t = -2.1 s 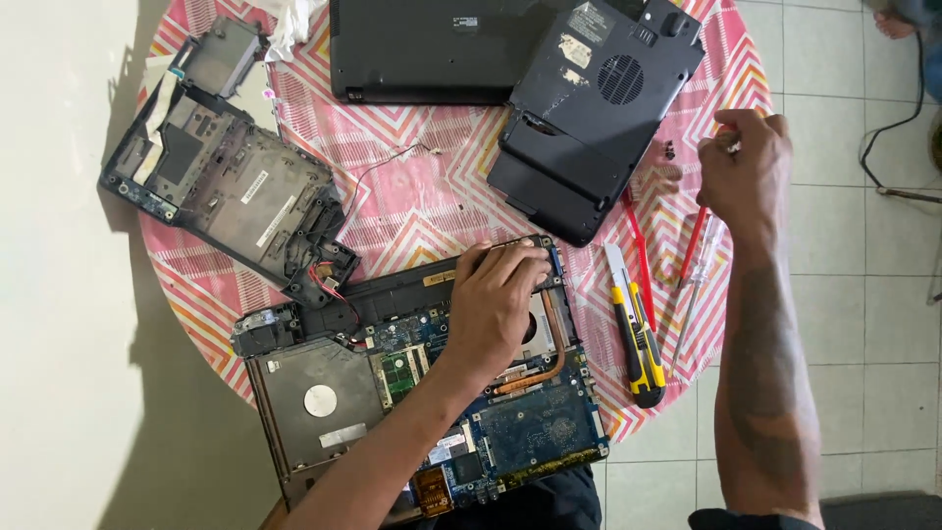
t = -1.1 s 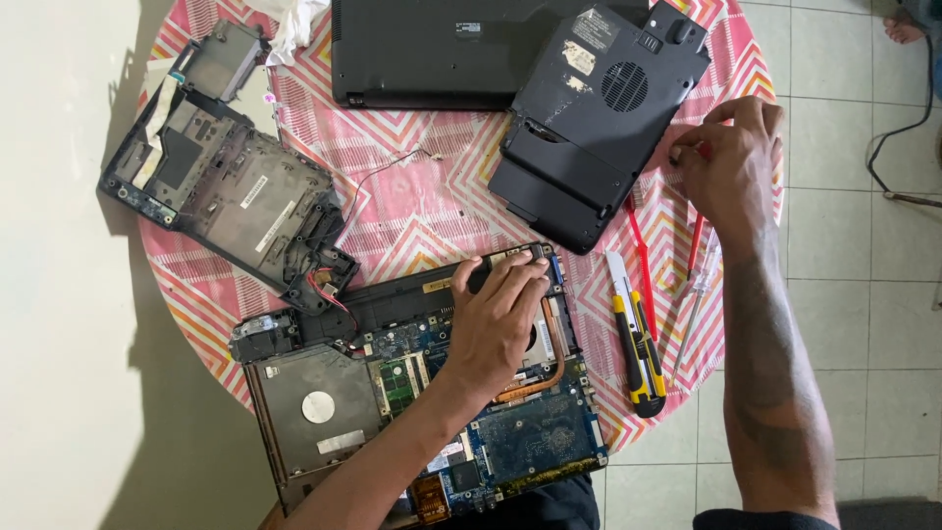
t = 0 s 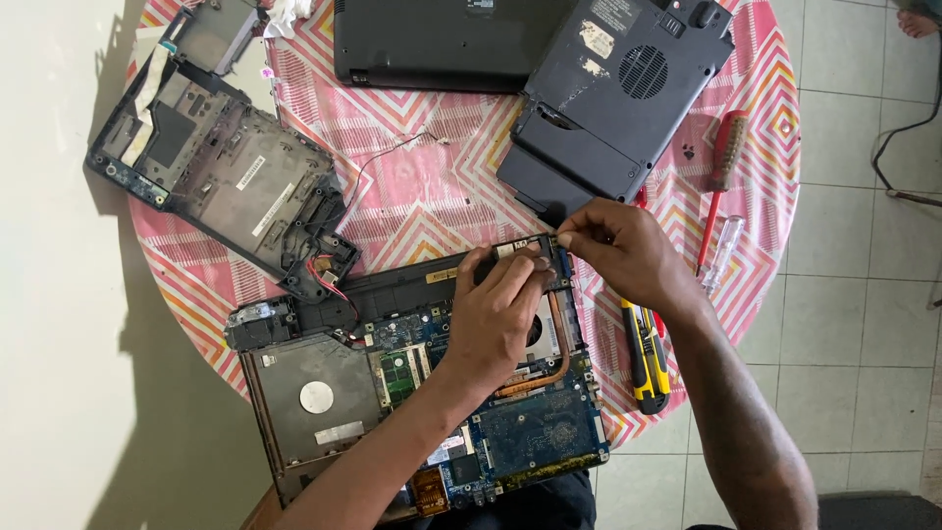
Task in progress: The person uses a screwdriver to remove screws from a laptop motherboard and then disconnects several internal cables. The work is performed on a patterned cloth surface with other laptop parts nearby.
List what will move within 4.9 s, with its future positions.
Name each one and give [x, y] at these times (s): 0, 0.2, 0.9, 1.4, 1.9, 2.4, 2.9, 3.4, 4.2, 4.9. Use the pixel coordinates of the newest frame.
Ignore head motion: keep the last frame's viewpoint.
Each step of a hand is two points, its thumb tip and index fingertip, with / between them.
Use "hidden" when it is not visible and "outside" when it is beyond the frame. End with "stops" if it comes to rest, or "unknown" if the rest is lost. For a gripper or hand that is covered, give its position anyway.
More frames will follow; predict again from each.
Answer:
left hand: [540, 284]/[549, 276] [540, 284]/[550, 276] [539, 285]/[549, 276] [541, 296]/[547, 283] [536, 312]/[535, 298] [505, 309]/[522, 292] [395, 419]/[422, 394] [397, 437]/[419, 410] [339, 430]/[361, 409] [357, 434]/[372, 403]
right hand: [569, 236]/[562, 236] [563, 237]/[559, 235] [561, 240]/[558, 241] [554, 240]/[555, 249] [554, 240]/[552, 245] [555, 241]/[553, 248] [560, 352]/[555, 352] [534, 462]/[533, 453] [535, 423]/[540, 420] [537, 407]/[545, 406]

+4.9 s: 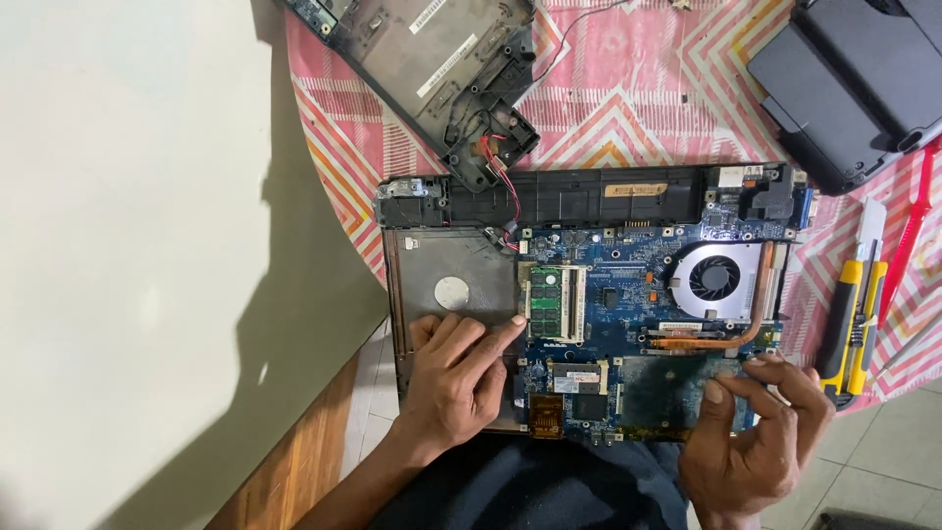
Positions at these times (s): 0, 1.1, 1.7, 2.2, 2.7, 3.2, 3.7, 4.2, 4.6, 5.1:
left hand: [495, 348]/[520, 321] [508, 342]/[511, 283] [487, 318]/[493, 305] [492, 313]/[506, 286] [510, 320]/[517, 300] [487, 308]/[506, 289] [508, 309]/[517, 266] [507, 301]/[519, 261] [506, 303]/[517, 262] [513, 306]/[519, 259]
right hand: [714, 375]/[725, 377] [524, 227]/[522, 223] [581, 247]/[581, 238] [621, 86]/[618, 73] [528, 330]/[522, 305] [625, 99]/[621, 82] [570, 135]/[569, 144] [521, 217]/[512, 224] [507, 226]/[506, 230] [522, 224]/[511, 225]

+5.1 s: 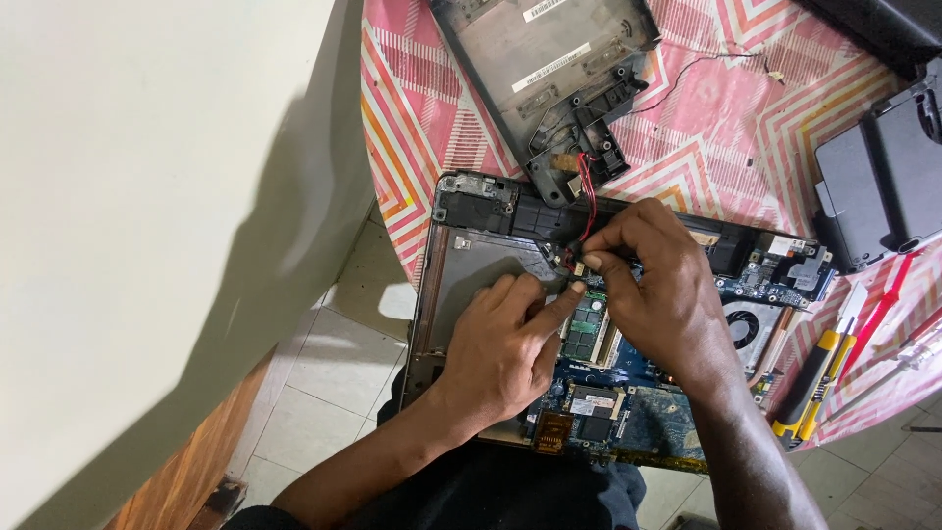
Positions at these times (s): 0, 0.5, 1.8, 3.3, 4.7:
right hand: [602, 255]/[591, 253] [591, 254]/[597, 249] [618, 274]/[599, 273] [910, 342]/[919, 332] outside

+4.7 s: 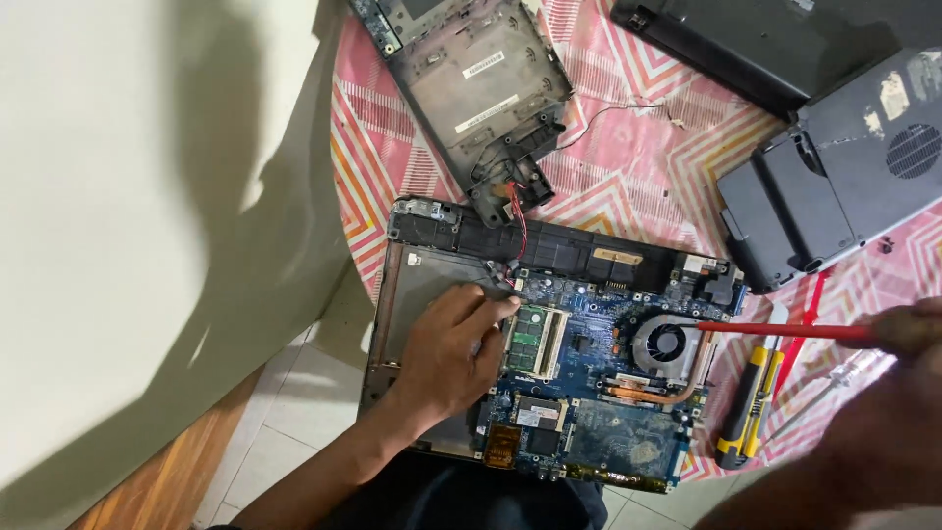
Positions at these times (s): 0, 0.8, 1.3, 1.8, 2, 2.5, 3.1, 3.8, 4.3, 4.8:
red screwdriver with worn brown grip: [861, 336] [614, 279] [571, 281] [552, 293] [557, 294] [538, 293] [545, 299] [557, 291] [548, 291] [556, 294]
right hand: [915, 293]/[875, 333] [620, 290]/[723, 275] [603, 311]/[627, 285] [600, 357]/[615, 329] [562, 336]/[635, 346] [560, 363]/[584, 343] [527, 343]/[588, 345] [598, 348]/[647, 342] [577, 348]/[605, 320] [561, 355]/[636, 320]

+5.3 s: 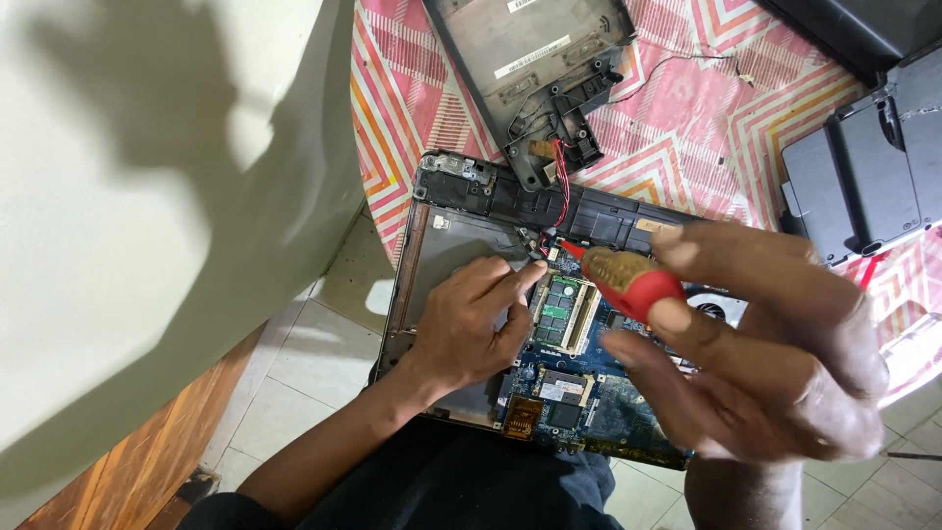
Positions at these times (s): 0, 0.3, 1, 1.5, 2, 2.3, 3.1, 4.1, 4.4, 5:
red screwdriver with worn brown grip: [603, 266] [606, 282] [603, 286] [611, 270] [613, 286] [640, 283] [700, 313] [607, 262] [583, 249] [650, 251]
left hand: [522, 297]/[539, 263] [535, 302]/[543, 266] [532, 297]/[545, 264] [533, 295]/[545, 264] [521, 298]/[536, 269] [519, 297]/[540, 270] [534, 302]/[538, 274] [527, 298]/[541, 287] stops
right hand: [607, 332]/[671, 319] [574, 331]/[672, 337] [609, 343]/[674, 348] [589, 283]/[707, 322] [642, 336]/[682, 319] [706, 339]/[721, 318] [562, 249]/[572, 248] [556, 237]/[578, 230] [561, 235]/[571, 235] [566, 242]/[579, 239]

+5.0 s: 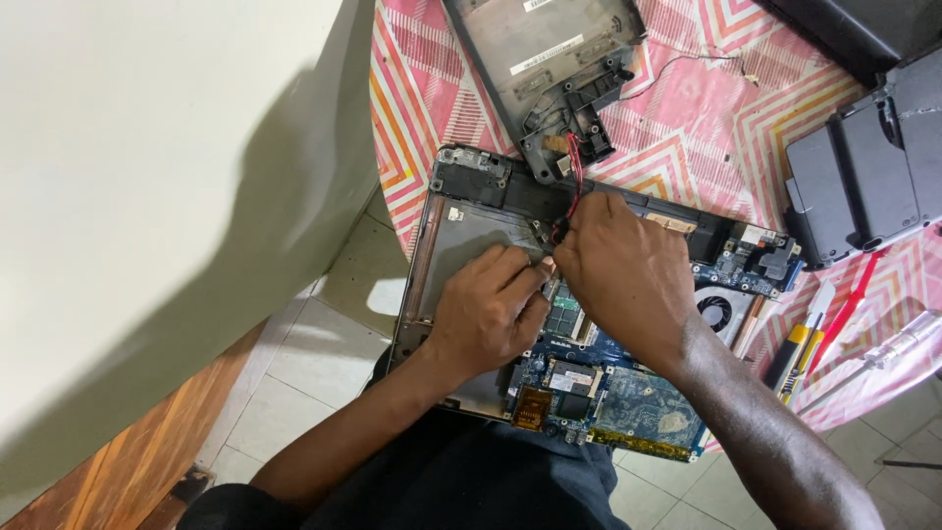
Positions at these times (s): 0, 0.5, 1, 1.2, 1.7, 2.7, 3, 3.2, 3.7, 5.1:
red screwdriver with worn brown grip: [658, 236] [724, 237] [721, 288] [710, 286] [688, 267] [719, 357] [737, 346] [747, 341] [768, 332] [784, 280]
left hand: [537, 284]/[552, 277] [542, 288]/[552, 263] [550, 288]/[568, 264] [556, 284]/[567, 263] [552, 276]/[568, 259] [541, 276]/[561, 273] [541, 277]/[570, 255] stops
right hand: [576, 229]/[588, 227] [690, 236]/[693, 244] [694, 282]/[700, 287] [691, 280]/[695, 275] [673, 259]/[679, 262] [695, 343]/[697, 338] [715, 332]/[718, 327] [726, 327]/[729, 325] [745, 318]/[748, 313] [762, 267]/[767, 264]

